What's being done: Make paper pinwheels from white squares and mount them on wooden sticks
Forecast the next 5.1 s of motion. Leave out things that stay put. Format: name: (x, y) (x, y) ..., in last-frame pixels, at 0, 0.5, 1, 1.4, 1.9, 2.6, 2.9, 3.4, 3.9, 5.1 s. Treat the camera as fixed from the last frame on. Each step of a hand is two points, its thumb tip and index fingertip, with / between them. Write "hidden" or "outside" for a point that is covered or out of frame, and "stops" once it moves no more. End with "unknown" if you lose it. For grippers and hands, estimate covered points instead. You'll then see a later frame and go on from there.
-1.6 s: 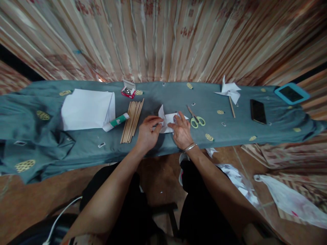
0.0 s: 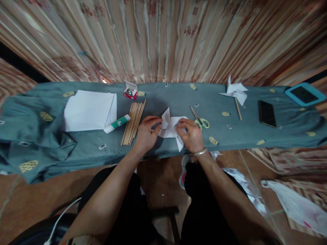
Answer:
white paper pinwheel: (171, 127) (174, 127) (171, 126) (168, 126) (167, 122) (168, 123) (166, 125) (161, 124) (160, 125) (154, 124)
left hand: (161, 125)/(164, 122) (158, 129)/(159, 119) (158, 126)/(156, 114) (157, 125)/(150, 111) (163, 125)/(160, 114) (167, 134)/(167, 129) (169, 131)/(166, 126) (165, 128)/(164, 124) (164, 127)/(163, 122) (167, 126)/(162, 120)
right hand: (177, 128)/(176, 129) (188, 125)/(188, 124) (179, 124)/(183, 121) (173, 127)/(179, 119) (177, 124)/(182, 112) (177, 122)/(183, 111) (173, 122)/(179, 112) (179, 112)/(182, 110) (139, 93)/(136, 95) (131, 95)/(131, 95)

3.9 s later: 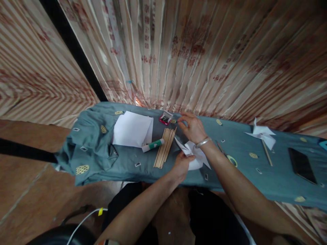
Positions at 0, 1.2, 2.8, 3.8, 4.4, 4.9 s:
right hand: (179, 122)/(175, 123) (166, 120)/(164, 119) (164, 120)/(162, 120) (206, 137)/(206, 138) (191, 130)/(189, 131) (182, 126)/(178, 125)

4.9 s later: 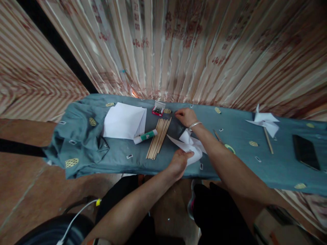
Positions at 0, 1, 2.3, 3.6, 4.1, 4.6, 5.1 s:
left hand: (197, 153)/(197, 150) (200, 157)/(199, 150) (197, 152)/(195, 151) (194, 147)/(192, 144) (194, 146)/(189, 140) (195, 148)/(190, 142) (194, 149)/(191, 143)
right hand: (177, 116)/(173, 115) (187, 127)/(185, 126) (187, 131)/(186, 132) (196, 149)/(195, 149) (200, 148)/(201, 148) (197, 150)/(197, 149) (196, 150)/(196, 150)

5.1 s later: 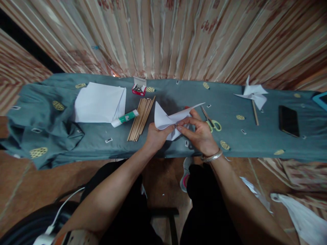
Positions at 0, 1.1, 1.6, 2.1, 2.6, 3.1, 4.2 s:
left hand: (175, 126)/(173, 121) (176, 127)/(173, 123) (176, 127)/(173, 126) (175, 127)/(171, 125) (176, 130)/(172, 129) (175, 128)/(171, 126) (172, 123)/(168, 122)
right hand: (177, 127)/(177, 127) (176, 127)/(178, 127) (178, 126)/(182, 124) (176, 127)/(187, 109) (177, 130)/(188, 105) (177, 127)/(185, 106) (171, 123)/(177, 106)

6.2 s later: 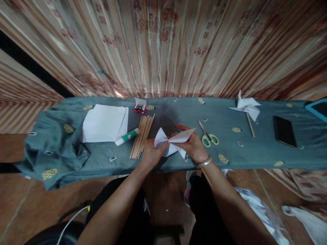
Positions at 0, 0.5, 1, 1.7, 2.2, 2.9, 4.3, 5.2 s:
white paper pinwheel: (171, 141) (170, 142) (170, 142) (176, 135) (179, 137) (181, 139) (204, 163) (212, 172)
left hand: (169, 142)/(169, 141) (171, 143)/(169, 140) (172, 146)/(169, 139) (147, 137)/(149, 135) (150, 136)/(151, 133) (152, 134)/(153, 128) (162, 156)/(162, 166) (167, 162)/(169, 160)
right hand: (170, 142)/(175, 128) (171, 143)/(175, 128) (172, 145)/(175, 129) (181, 139)/(185, 124) (185, 141)/(188, 125) (187, 144)/(190, 127) (207, 158)/(217, 130) (210, 163)/(223, 134)

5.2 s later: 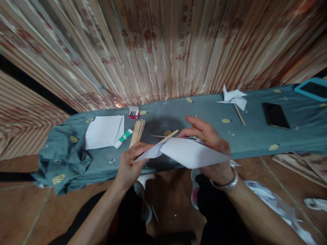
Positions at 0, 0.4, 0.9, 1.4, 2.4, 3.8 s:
left hand: (152, 153)/(155, 151) (152, 152)/(156, 152) (151, 152)/(156, 149) (151, 152)/(156, 150) (151, 154)/(156, 150) (149, 153)/(150, 164)
right hand: (181, 144)/(185, 119) (179, 144)/(181, 121) (178, 144)/(180, 122) (179, 144)/(180, 122) stops

